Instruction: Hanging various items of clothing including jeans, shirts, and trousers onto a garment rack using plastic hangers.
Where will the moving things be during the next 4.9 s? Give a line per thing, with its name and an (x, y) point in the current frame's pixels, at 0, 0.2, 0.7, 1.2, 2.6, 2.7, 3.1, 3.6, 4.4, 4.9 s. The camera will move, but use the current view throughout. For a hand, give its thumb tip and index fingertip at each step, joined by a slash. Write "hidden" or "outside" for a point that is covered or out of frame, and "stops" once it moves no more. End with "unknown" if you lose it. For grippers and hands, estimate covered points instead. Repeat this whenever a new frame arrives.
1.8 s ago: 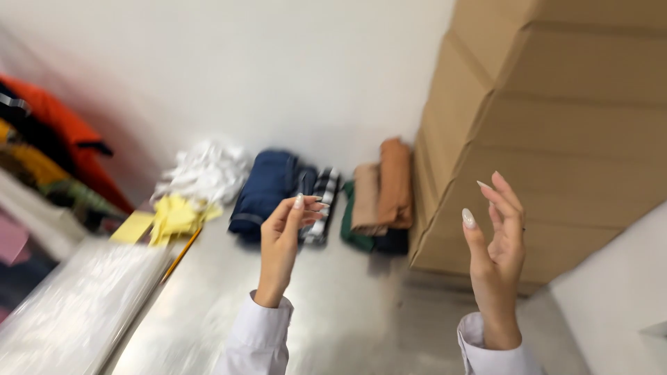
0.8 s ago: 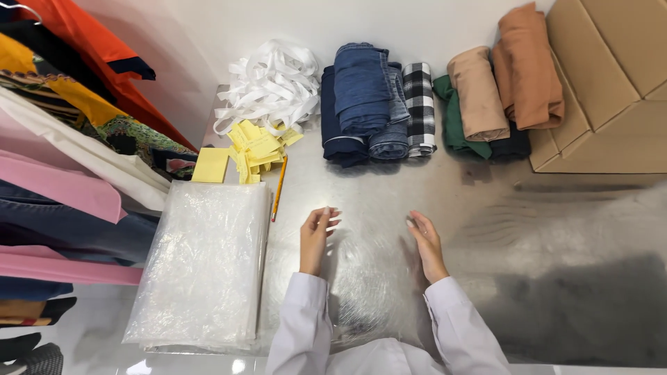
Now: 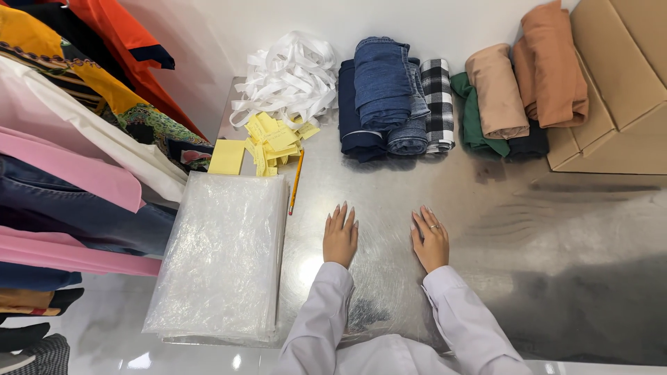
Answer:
dark blue jeans: (382, 83) (382, 83) (382, 83) (382, 83) (394, 62) (397, 61) (411, 104) (448, 251) (415, 356) outside
left hand: (357, 224)/(355, 208) (356, 224)/(354, 209) (355, 224)/(354, 209) (354, 224)/(354, 208) (401, 92)/(362, 94) (403, 92)/(366, 89) (412, 120)/(367, 128) (431, 276)/(406, 251) (349, 309)/(338, 289) (202, 359)/(210, 336)
right hand: (413, 228)/(412, 213) (414, 228)/(412, 213) (414, 227)/(413, 213) (415, 227)/(413, 212) (433, 212)/(439, 196) (433, 212)/(438, 196) (433, 207)/(440, 193) (489, 230)/(452, 220) (474, 299)/(440, 285) (404, 339)/(367, 322)

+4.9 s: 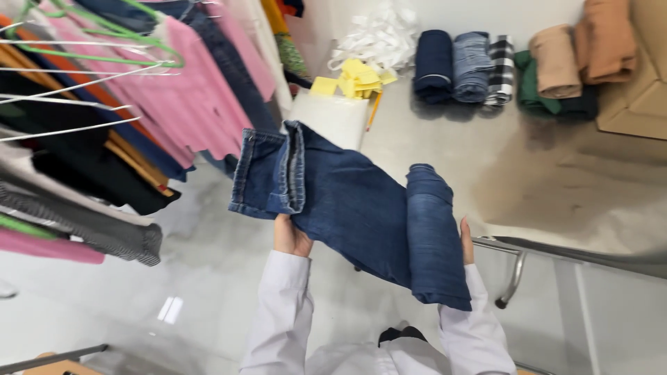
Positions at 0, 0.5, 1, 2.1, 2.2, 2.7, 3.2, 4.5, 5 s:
dark blue jeans: (386, 221) (334, 275) (298, 285) (283, 299) (276, 301) (290, 295) (268, 306) (268, 285) (243, 271)
left hand: (292, 196)/(293, 192) (202, 258)/(212, 255) (293, 283)/(288, 282) (282, 291)/(293, 281) (275, 296)/(286, 283) (299, 286)/(291, 276) (279, 282)/(286, 273) (205, 269)/(195, 268) (112, 270)/(115, 270)
right hand: (442, 196)/(413, 193) (402, 246)/(372, 241) (328, 267)/(305, 262) (317, 275)/(304, 261) (319, 276)/(304, 262) (321, 272)/(307, 267) (291, 296)/(313, 259) (343, 217)/(349, 219) (328, 172)/(325, 166)

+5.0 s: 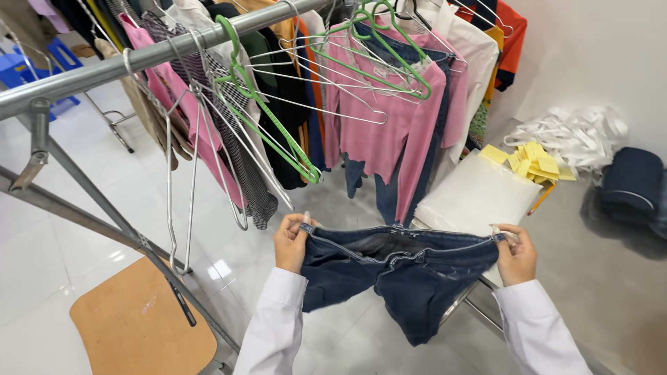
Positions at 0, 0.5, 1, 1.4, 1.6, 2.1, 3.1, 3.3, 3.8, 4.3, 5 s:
dark blue jeans: (401, 273) (396, 263) (378, 210) (365, 184) (372, 195) (412, 248) (473, 328) (470, 332) (458, 320) (447, 312) (451, 330)
silver wire hanger: (339, 75) (339, 75) (336, 86) (339, 77) (360, 97) (407, 180) (493, 265) (488, 268) (475, 269) (491, 268) (505, 300)
left hand: (309, 217)/(309, 219) (353, 193)/(352, 196) (350, 157)/(349, 159) (332, 145)/(332, 148) (319, 144)/(321, 147) (342, 167)/(305, 151) (408, 201)/(397, 206) (409, 207)/(405, 211) (400, 205)/(395, 208) (385, 200)/(389, 212) (392, 232)/(393, 244)
right hand: (498, 230)/(498, 223) (431, 171)/(421, 173) (385, 128)/(380, 142) (392, 111)/(387, 136) (426, 139)/(417, 160) (511, 238)/(509, 266) outside/(551, 345) outside/(553, 339) outside/(545, 335) (592, 369)/(582, 346) (619, 369)/(603, 367)

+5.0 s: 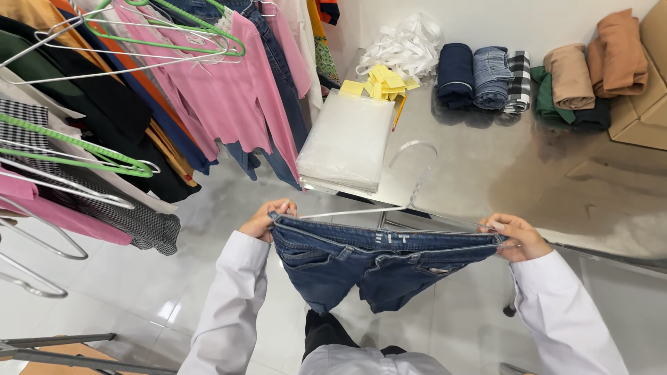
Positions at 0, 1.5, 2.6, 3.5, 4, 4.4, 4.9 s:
dark blue jeans: (375, 262) (364, 255) (333, 171) (240, 120) (243, 108) (221, 79) (221, 79)
silver wire hanger: (401, 217) (338, 202) (308, 103) (204, 28) (205, 22) (191, 5) (191, 5)
bunch of green and wire hangers: (73, 156) (73, 156) (155, 34) (111, 97) (98, 123) (62, 154) outside
left hand: (289, 203)/(297, 212) (252, 232)/(259, 210) (208, 54)/(229, 50) (163, 136)/(181, 130) (150, 154)/(162, 143) (132, 186)/(136, 174) (44, 285)/(39, 266)
right hand: (497, 225)/(488, 229) (430, 187)/(419, 205) (372, 110)/(373, 125) (257, 44)/(247, 47) (247, 52)/(248, 44) (215, 71)/(211, 53) (185, 119)/(180, 114)

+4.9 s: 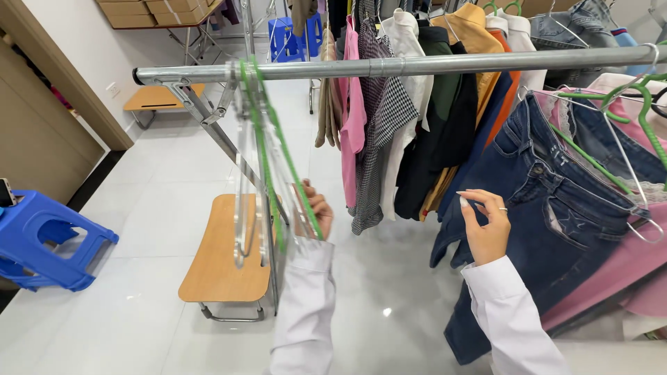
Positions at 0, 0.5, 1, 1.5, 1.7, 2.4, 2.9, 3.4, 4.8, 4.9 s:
bunch of green and wire hangers: (266, 161) (238, 151) stops
left hand: (294, 190)/(303, 182) (298, 192)/(308, 182) (410, 171)/(423, 177) (547, 287)/(554, 302) (575, 330)/(583, 347) outside outside outside outside outside
right hand: (461, 201)/(463, 195) (468, 207)/(469, 201) (566, 251)/(569, 241) outside outside outside outside outside outside outside

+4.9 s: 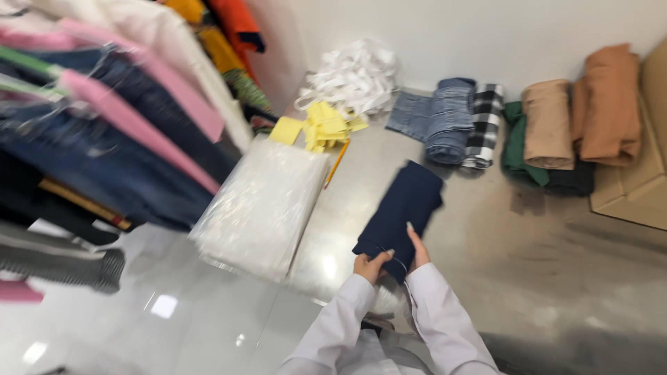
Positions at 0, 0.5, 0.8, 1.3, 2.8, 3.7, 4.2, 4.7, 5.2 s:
rolled navy garment: (401, 219) (383, 244) (303, 265) (202, 347) (164, 346) (163, 373) (186, 363) (211, 347) (212, 335)
left hand: (399, 251)/(384, 253) (297, 271)/(322, 274) (268, 283)/(291, 271) (154, 344)/(184, 328) outside/(136, 340) outside/(128, 339) outside/(173, 347) (151, 363)/(165, 338) (162, 358)/(165, 338)
right hand: (407, 220)/(405, 221) (384, 231)/(379, 227) (324, 250)/(321, 262) (202, 330)/(195, 319) (164, 336)/(171, 310) outside/(136, 346) (187, 345)/(191, 313) (193, 323)/(199, 300) (210, 318)/(212, 302)

